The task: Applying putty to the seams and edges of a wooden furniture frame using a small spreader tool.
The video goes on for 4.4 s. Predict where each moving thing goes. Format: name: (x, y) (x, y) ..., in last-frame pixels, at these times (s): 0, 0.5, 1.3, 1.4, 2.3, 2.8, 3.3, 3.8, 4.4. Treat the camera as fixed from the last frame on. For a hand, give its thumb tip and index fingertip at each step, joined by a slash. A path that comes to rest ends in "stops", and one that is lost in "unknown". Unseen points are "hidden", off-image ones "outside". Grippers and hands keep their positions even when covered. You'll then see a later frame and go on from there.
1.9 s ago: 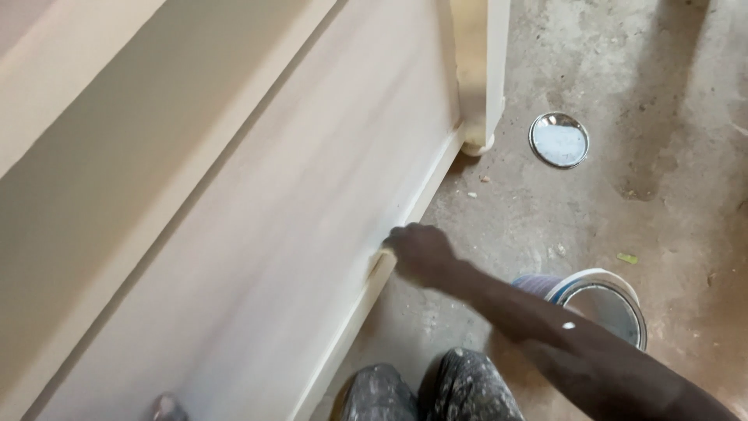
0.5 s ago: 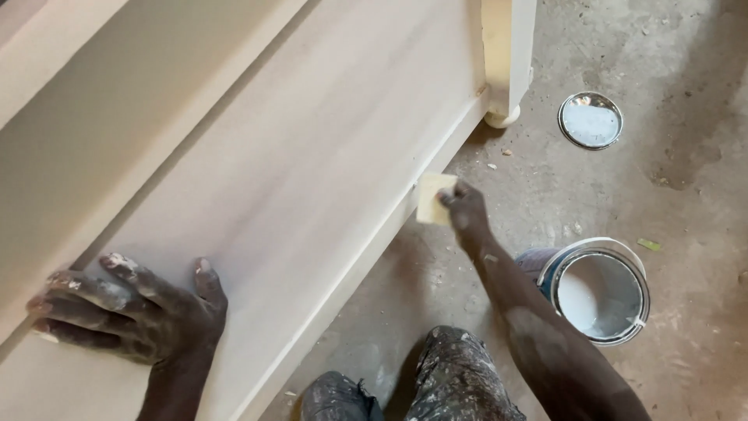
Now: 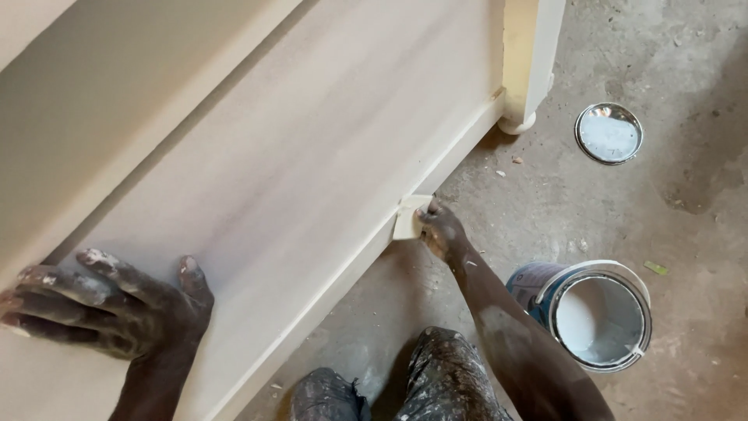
small cream putty spreader: (411, 218) (429, 179) (443, 190) (445, 173) (375, 238) (384, 232) hidden hidden (490, 149)
right hand: (418, 210)/(413, 199) (427, 187)/(434, 174) (450, 191)/(447, 181) (451, 175)/(445, 160) (384, 234)/(387, 249) (387, 247)/(389, 225) (384, 235)/(380, 236) (397, 218)/(399, 212) (496, 154)/(493, 153)

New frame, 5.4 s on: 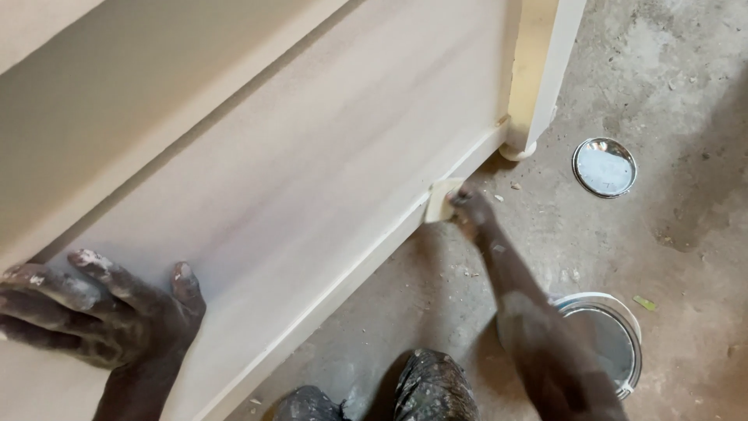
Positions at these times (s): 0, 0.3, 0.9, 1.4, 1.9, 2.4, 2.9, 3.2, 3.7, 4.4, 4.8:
small cream putty spreader: (443, 200) (421, 280) (557, 339) (626, 356) (478, 265) (564, 341) (552, 334) (558, 340) (519, 275) (399, 228) (395, 228)
left hand: (185, 271)/(79, 257) (181, 272)/(74, 257) (171, 253)/(94, 259) (179, 268)/(72, 251) (183, 269)/(77, 252) (162, 252)/(134, 254) (145, 264)/(108, 279) (160, 247)/(118, 254) (165, 251)/(70, 247) (177, 265)/(75, 252) (179, 261)/(77, 247)
right hand: (449, 197)/(444, 185) (430, 277)/(426, 262) (561, 351)/(563, 358) (626, 356)/(631, 362) (490, 263)/(477, 251) (572, 346)/(578, 351) (554, 339)/(550, 332) (563, 348)/(560, 336) (528, 280)/(524, 270) (421, 237)/(401, 226) (414, 228)/(394, 220)

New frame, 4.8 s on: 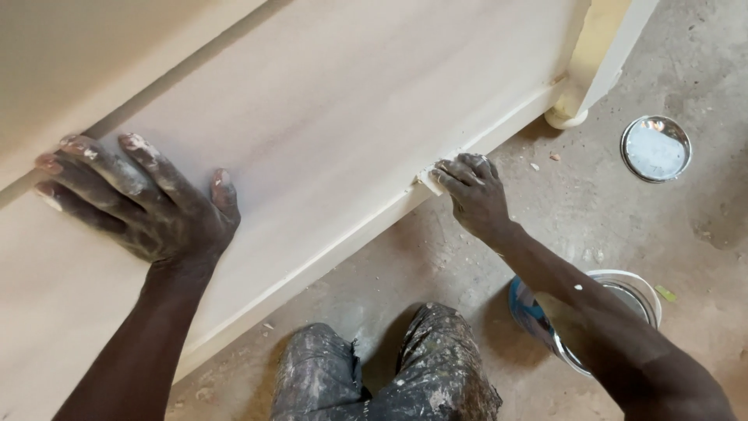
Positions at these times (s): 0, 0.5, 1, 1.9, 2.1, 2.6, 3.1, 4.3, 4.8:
small cream putty spreader: (434, 179) (421, 183) (407, 202) (365, 217) (345, 244) (334, 257) (318, 264) (270, 294) (459, 150)
left hand: (225, 173)/(127, 139) (223, 170)/(127, 132) (225, 171)/(132, 132) (223, 176)/(139, 131) (229, 173)/(150, 132) (225, 172)/(148, 133) (247, 155)/(188, 131) (253, 148)/(201, 131) (243, 155)/(183, 124)
right hand: (453, 182)/(434, 170) (442, 178)/(427, 178) (425, 203)/(407, 194) (382, 213)/(367, 212) (365, 241)/(347, 234) (345, 251)/(331, 250) (339, 256)/(323, 258) (300, 297)/(280, 291) (480, 154)/(466, 146)

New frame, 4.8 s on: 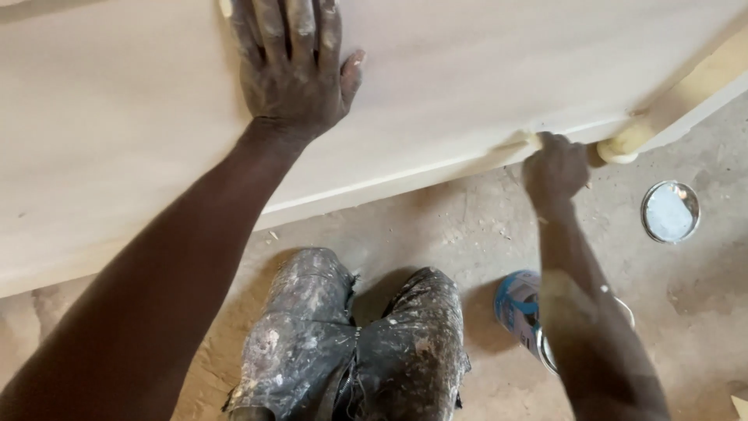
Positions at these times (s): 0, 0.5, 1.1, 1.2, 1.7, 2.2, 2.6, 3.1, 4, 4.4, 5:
small cream putty spreader: (528, 143) (370, 187) (383, 195) (481, 179) (662, 106) (589, 129) (353, 195) (535, 170) (321, 214) (270, 238) (400, 271)
left hand: (363, 56)/outside (369, 55)/(343, 1) (362, 59)/outside (357, 60)/outside (347, 70)/outside (357, 65)/outside (358, 60)/outside (360, 42)/outside (350, 52)/outside (353, 50)/outside (361, 55)/outside
right hand: (547, 154)/(536, 141) (395, 190)/(382, 182) (392, 196)/(392, 192) (484, 182)/(485, 177) (682, 120)/(670, 97) (598, 149)/(586, 121) (369, 201)/(362, 191) (538, 175)/(537, 171) (327, 219)/(323, 208) (281, 238)/(281, 237) (406, 280)/(402, 274)

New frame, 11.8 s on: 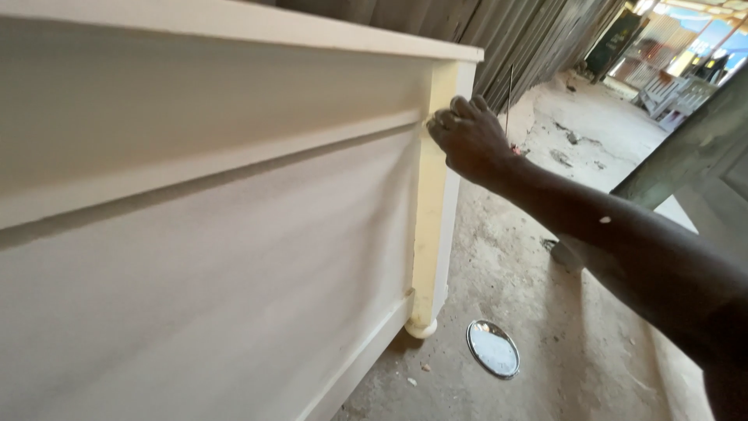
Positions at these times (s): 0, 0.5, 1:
small cream putty spreader: (432, 120) (489, 264) outside
right hand: (450, 137)/(435, 128) (429, 248)/(423, 244) outside/(554, 413)

